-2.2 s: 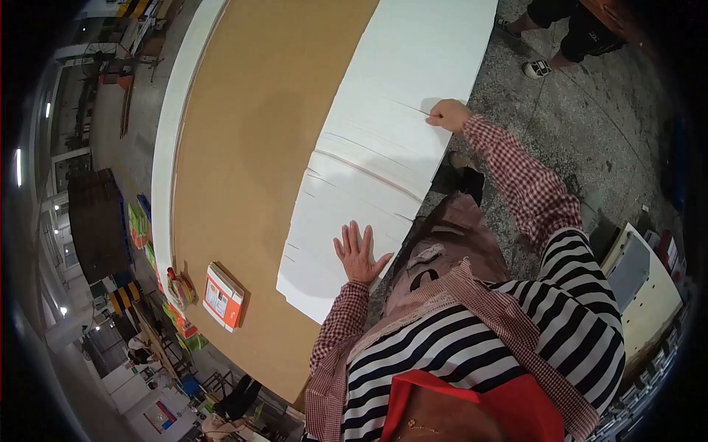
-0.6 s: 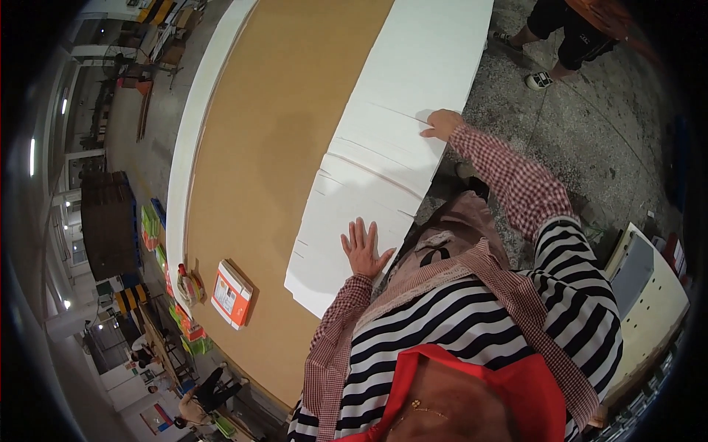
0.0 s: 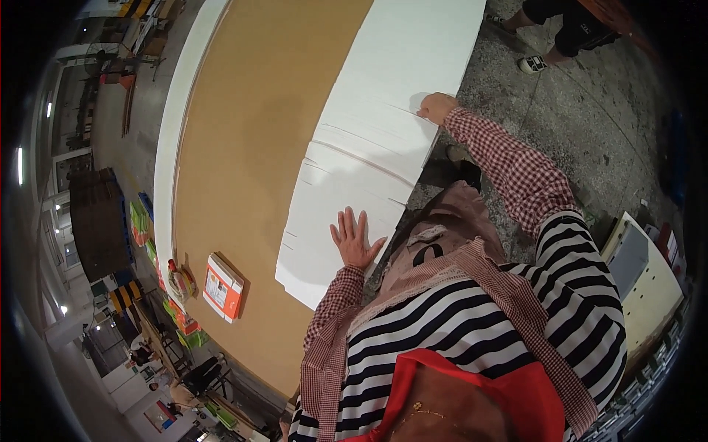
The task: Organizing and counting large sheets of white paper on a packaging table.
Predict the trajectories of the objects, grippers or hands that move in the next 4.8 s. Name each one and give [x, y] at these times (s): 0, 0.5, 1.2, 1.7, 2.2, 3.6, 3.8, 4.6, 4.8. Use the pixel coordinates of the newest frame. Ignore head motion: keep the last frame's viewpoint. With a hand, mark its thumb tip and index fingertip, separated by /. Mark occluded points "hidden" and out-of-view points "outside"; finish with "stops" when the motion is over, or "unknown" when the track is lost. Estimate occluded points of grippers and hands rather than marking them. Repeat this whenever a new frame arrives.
right hand: [418, 112]/[429, 114] [423, 117]/[430, 113] [416, 115]/[427, 115] [426, 120]/[431, 116] [416, 122]/[427, 121] [415, 124]/[427, 127] stops

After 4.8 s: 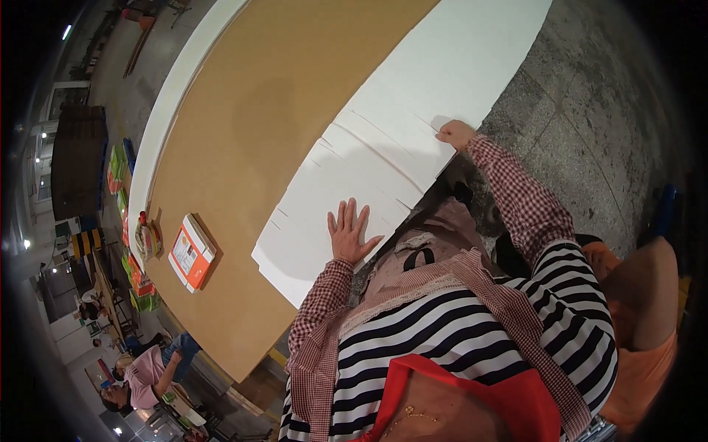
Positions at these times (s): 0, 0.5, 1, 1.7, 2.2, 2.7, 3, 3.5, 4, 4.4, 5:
right hand: [434, 137]/[443, 142] [433, 141]/[440, 141] [481, 140]/[469, 144] [493, 146]/[479, 160] [467, 108]/[464, 104] [452, 137]/[450, 132] [445, 148]/[442, 142] [436, 156]/[439, 144] [426, 140]/[435, 142] [425, 142]/[434, 145] [430, 141]/[439, 137]

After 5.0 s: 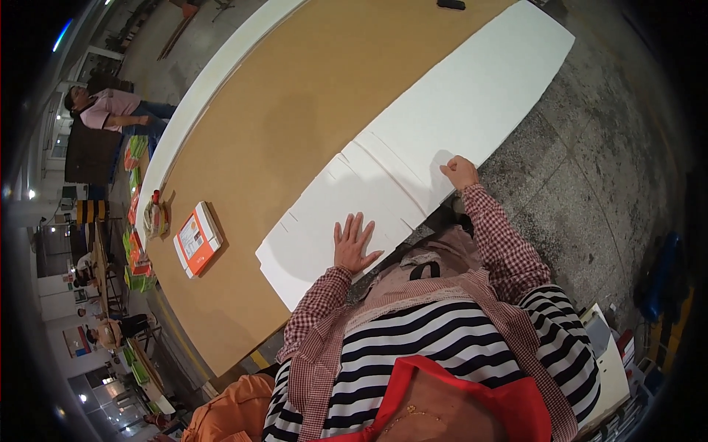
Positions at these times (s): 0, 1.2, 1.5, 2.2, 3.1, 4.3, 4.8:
right hand: [441, 170]/[450, 167] [439, 171]/[447, 175] [437, 168]/[446, 172] [447, 180]/[451, 180] [430, 191]/[433, 188] [435, 177]/[443, 179] [440, 178]/[447, 178]

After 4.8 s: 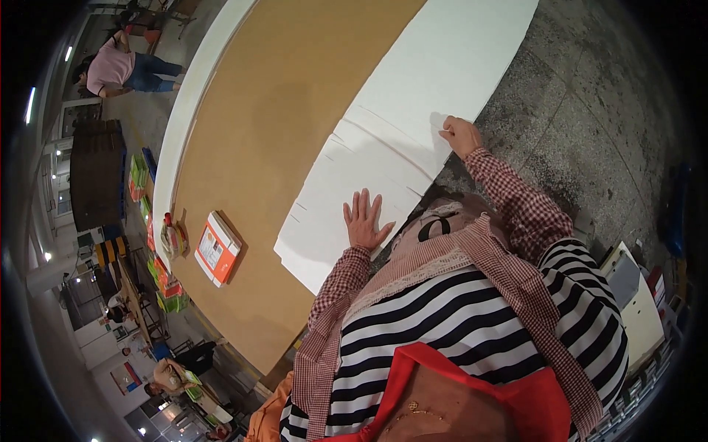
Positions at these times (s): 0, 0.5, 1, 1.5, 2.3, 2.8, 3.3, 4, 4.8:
stack of white die-cut cardboard sheets: [354, 202] [355, 200] [355, 199] [351, 203] [351, 207] [346, 204] [335, 212] [340, 213] [349, 205]
right hand: [440, 135]/[447, 134] [432, 137]/[444, 140] [432, 140]/[440, 141] [442, 147]/[445, 145] [433, 142]/[443, 149] [440, 140]/[444, 140] [440, 145]/[448, 138] [418, 138]/[430, 136] [424, 144]/[431, 147]

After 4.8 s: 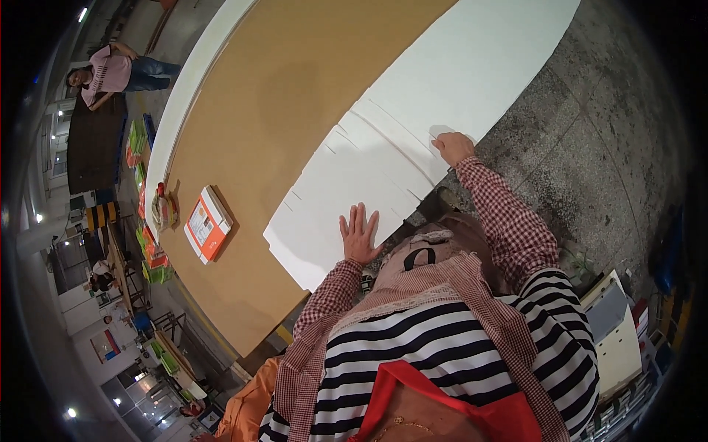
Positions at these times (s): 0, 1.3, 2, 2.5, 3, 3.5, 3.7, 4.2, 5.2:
stack of white die-cut cardboard sheets: [350, 196] [347, 194] [350, 194] [363, 192] [366, 194] [370, 187] [366, 190] [354, 197] [344, 195]
left hand: [383, 245]/[376, 211] [391, 238]/[381, 205] [394, 238]/[382, 205] [346, 107]/[334, 95] [352, 106]/[347, 114] [357, 99]/[351, 105] [360, 104]/[355, 104] [390, 255]/[359, 222] [382, 247]/[366, 220]
right hand: [434, 144]/[441, 147] [426, 147]/[436, 154] [434, 155]/[443, 158] [455, 178]/[445, 185] [451, 171]/[429, 169] [476, 158]/[458, 164] [474, 154]/[458, 166] [480, 143]/[480, 134] [438, 150]/[441, 147]

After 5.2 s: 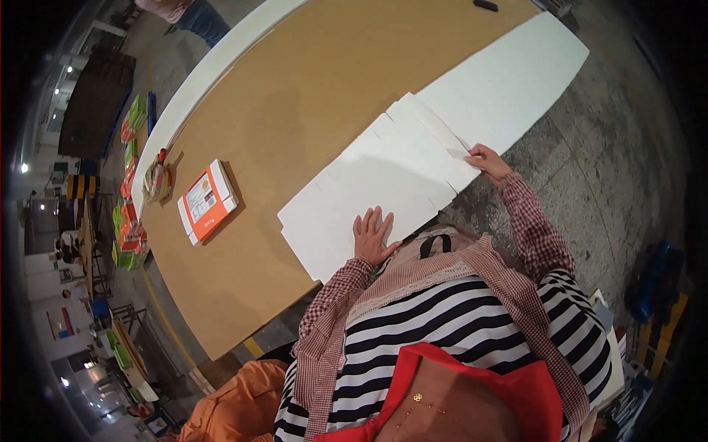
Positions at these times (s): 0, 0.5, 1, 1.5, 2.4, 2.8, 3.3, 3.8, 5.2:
stack of white die-cut cardboard sheets: [374, 186] [367, 183] [366, 185] [365, 190] [352, 209] [354, 204] [358, 203] [353, 206] [350, 205]
left hand: [401, 244]/[390, 215] [400, 249]/[394, 216] [392, 250]/[385, 218] [388, 249]/[382, 217] [376, 253]/[377, 226] [381, 260]/[372, 228] [381, 260]/[375, 227] [378, 262]/[372, 229] [381, 256]/[366, 220]
right hand: [466, 157]/[466, 157] [453, 182]/[460, 166] [449, 173]/[453, 167] [455, 168]/[459, 162] [461, 167]/[461, 163] [464, 160]/[458, 158] [462, 159]/[461, 165] [462, 158]/[462, 163] [466, 156]/[459, 155]

